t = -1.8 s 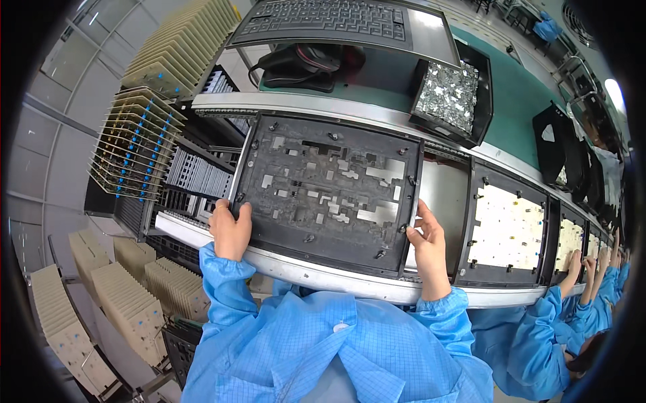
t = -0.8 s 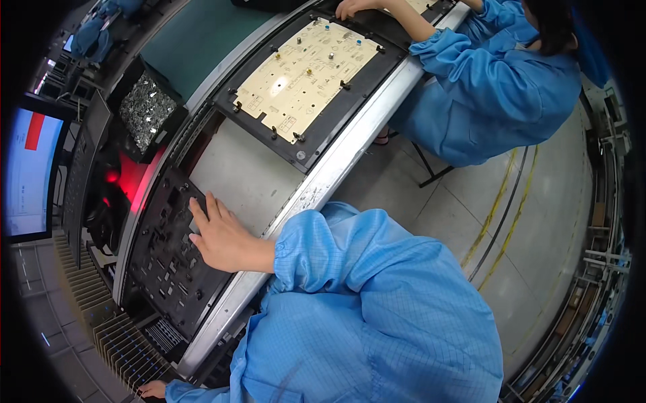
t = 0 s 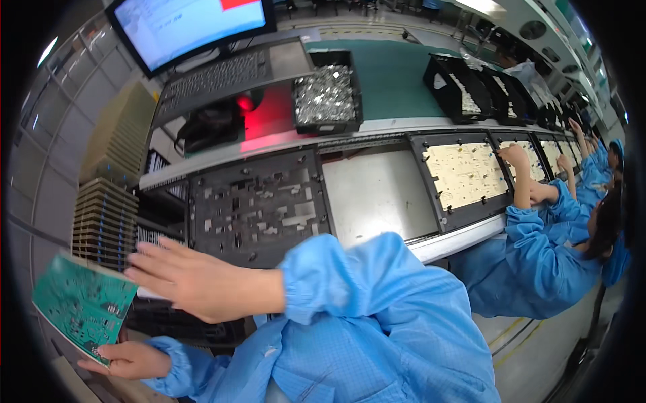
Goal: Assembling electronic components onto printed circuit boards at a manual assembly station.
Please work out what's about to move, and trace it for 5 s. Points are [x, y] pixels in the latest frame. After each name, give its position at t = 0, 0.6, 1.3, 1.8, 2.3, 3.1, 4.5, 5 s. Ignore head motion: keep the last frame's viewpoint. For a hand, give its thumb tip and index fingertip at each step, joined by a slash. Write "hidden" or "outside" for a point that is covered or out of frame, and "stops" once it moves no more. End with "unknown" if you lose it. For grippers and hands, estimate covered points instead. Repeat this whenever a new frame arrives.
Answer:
cream circuit board: [83, 304] [232, 196] [255, 216] [256, 218] stops
left hand: [96, 342]/[84, 351] [167, 200]/[158, 173] [197, 215]/[192, 193] [212, 227]/[211, 198] [213, 203]/[212, 191] [198, 199]/[199, 190] [208, 247]/[207, 240] [201, 262]/[206, 256]
right hand: [181, 304]/[138, 267] [287, 193]/[282, 169] [310, 187]/[305, 162] [327, 176]/[318, 157] [323, 184]/[324, 182] [301, 166]/[305, 157] [331, 255]/[327, 241] [337, 224]/[339, 216]

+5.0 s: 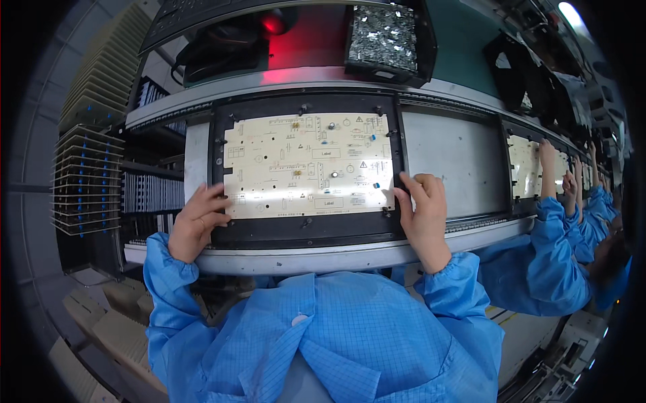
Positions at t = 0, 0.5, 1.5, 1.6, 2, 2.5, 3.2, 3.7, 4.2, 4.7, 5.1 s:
small metal terminal: hidden hidden [367, 40] [359, 68] [344, 147] [337, 149] [326, 153] [280, 170] [269, 175] [301, 147] hidden
small metal terminal: hidden hidden hidden hidden hidden [403, 138] [359, 118] [355, 119] hidden hidden hidden
left hand: [219, 221]/[227, 213] [294, 233]/[295, 214] [262, 209]/[269, 202] [262, 208]/[271, 201] [266, 207]/[274, 197] [296, 172]/[296, 161] [316, 159]/[319, 153] [273, 177]/[277, 172] [266, 178]/[264, 180] [296, 137]/[294, 141] [329, 120]/[324, 123]
right hand: [401, 189]/[406, 180] [408, 175]/[403, 166] [373, 49]/[370, 44] [363, 73]/[363, 72] [356, 149]/[349, 143] [412, 138]/[403, 137] [364, 121]/[362, 117] [358, 120]/[364, 108] [353, 122]/[357, 112] [331, 169]/[335, 162] [392, 149]/[395, 148]

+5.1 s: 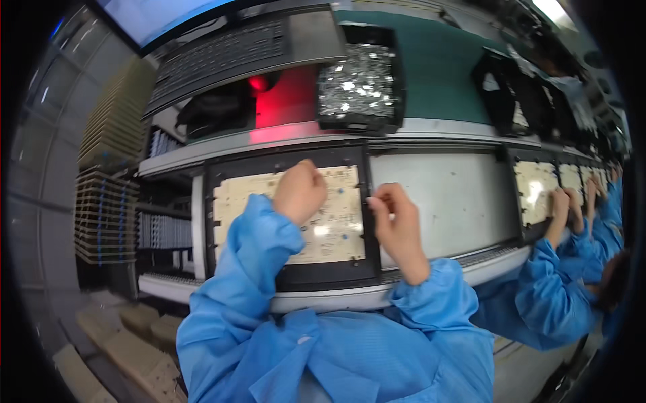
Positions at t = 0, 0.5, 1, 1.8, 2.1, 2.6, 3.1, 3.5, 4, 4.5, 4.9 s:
small metal terminal: hidden [373, 200] [373, 199] [378, 186] [363, 171] [361, 168] [315, 184] hidden hidden hidden hidden
left hand: [315, 173]/[312, 176] [329, 172]/[324, 177] [331, 171]/[324, 176] [320, 168]/[313, 172] [319, 214]/[314, 207] [308, 202]/[306, 202] [308, 186]/[310, 186] [348, 167]/[341, 169] [352, 170]/[344, 173] [362, 174]/[349, 174] [320, 229]/[330, 199]
right hand: [374, 198]/[376, 197] [377, 200]/[380, 200] [378, 199]/[382, 199] [383, 185]/[380, 181] [368, 170]/[370, 160] [368, 166]/[376, 151] [342, 212]/[345, 205] [363, 204]/[361, 201] [395, 188]/[391, 184] [376, 201]/[375, 199] [364, 125]/[360, 117]

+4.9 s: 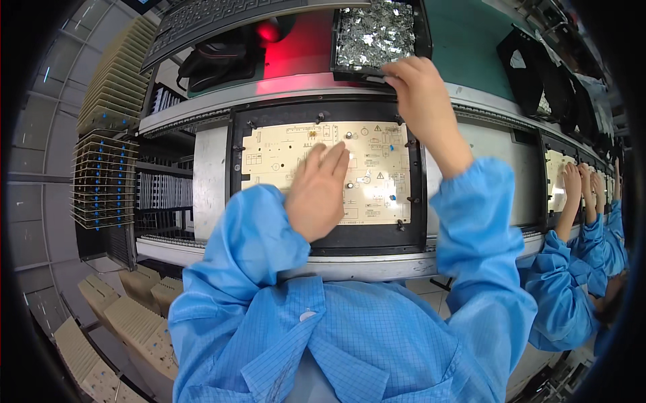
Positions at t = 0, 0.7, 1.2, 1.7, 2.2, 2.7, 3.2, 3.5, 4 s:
black PCB carrier pallet: [327, 175] [329, 175] [327, 175] [313, 177] [202, 221] stops
cream circuit board: [327, 172] [329, 173] [328, 173] [316, 174] [202, 221] stops
black PCB carrier pallet: hidden hidden hidden hidden hidden [151, 341] [138, 334] [95, 266] [144, 184]
left hand: [336, 188]/[349, 156] [225, 209]/[223, 200] [240, 202]/[241, 211] [252, 212]/[252, 211] [184, 230]/[186, 204] [177, 374]/[186, 378] [160, 368]/[170, 369] [110, 295]/[113, 294] [132, 179]/[135, 185]
right hand: [393, 81]/[389, 72] [382, 49]/[380, 46] [386, 90]/[379, 80] [354, 203]/[341, 192] [132, 194]/[134, 187] [146, 309]/[144, 302] [140, 299]/[134, 290] [142, 241]/[138, 217] [211, 201]/[222, 177]

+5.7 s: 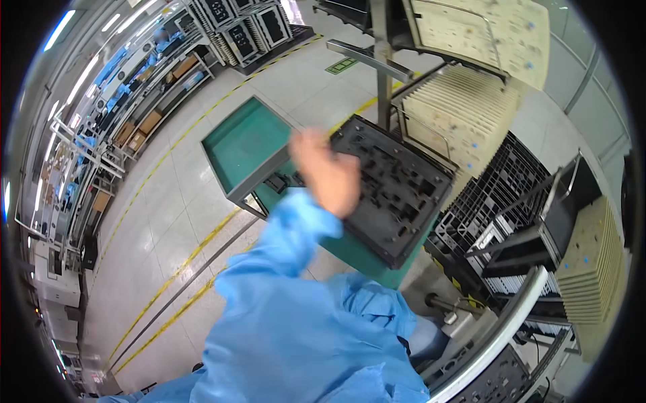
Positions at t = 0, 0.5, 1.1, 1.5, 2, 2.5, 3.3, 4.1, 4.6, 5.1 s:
cream circuit board: hidden hidden hidden hidden hidden hidden [582, 278] [598, 281] outside [482, 402]
green cart with metal frame: [249, 148] [246, 152] [247, 151] [247, 148] [237, 153] [224, 162] [204, 174] [217, 191] hidden hidden
left hand: [345, 158]/[318, 132] [224, 200]/[228, 202] [225, 186]/[204, 181] [232, 188]/[225, 188] [227, 183]/[222, 183] [229, 177]/[224, 175] [237, 183]/[227, 177] [356, 192]/[362, 162] [549, 368]/[561, 366] [533, 372]/[534, 378]
right hand: [452, 386]/[462, 379] [426, 377]/[440, 374] outside outside outside outside [586, 300]/[596, 298] unknown

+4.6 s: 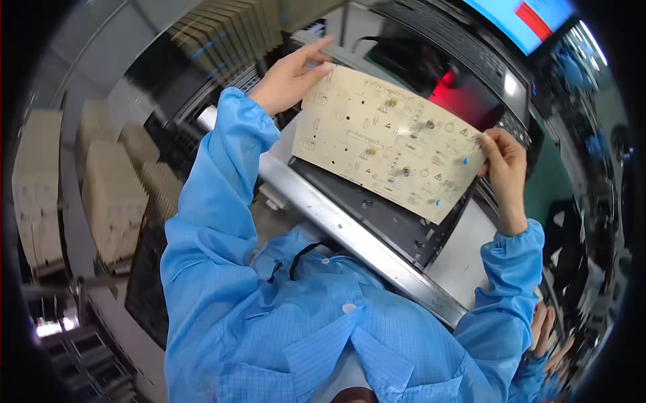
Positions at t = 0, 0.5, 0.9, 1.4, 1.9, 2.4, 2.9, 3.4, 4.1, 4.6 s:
left hand: [324, 73]/[330, 49] [349, 83]/[361, 77] [349, 92]/[362, 84] [357, 156]/[379, 128] [361, 134]/[376, 116] [369, 95]/[356, 89] [342, 94]/[352, 88] [333, 96]/[347, 87] [305, 127]/[314, 124] [299, 148]/[314, 141]
right hand: [482, 133]/[477, 138] [462, 153]/[459, 153] [461, 165]/[462, 155] [453, 190]/[459, 177] [459, 178]/[463, 177] [456, 168]/[464, 174] [415, 125]/[416, 119] [447, 201]/[449, 188] [433, 230]/[442, 216] [423, 230]/[429, 231]

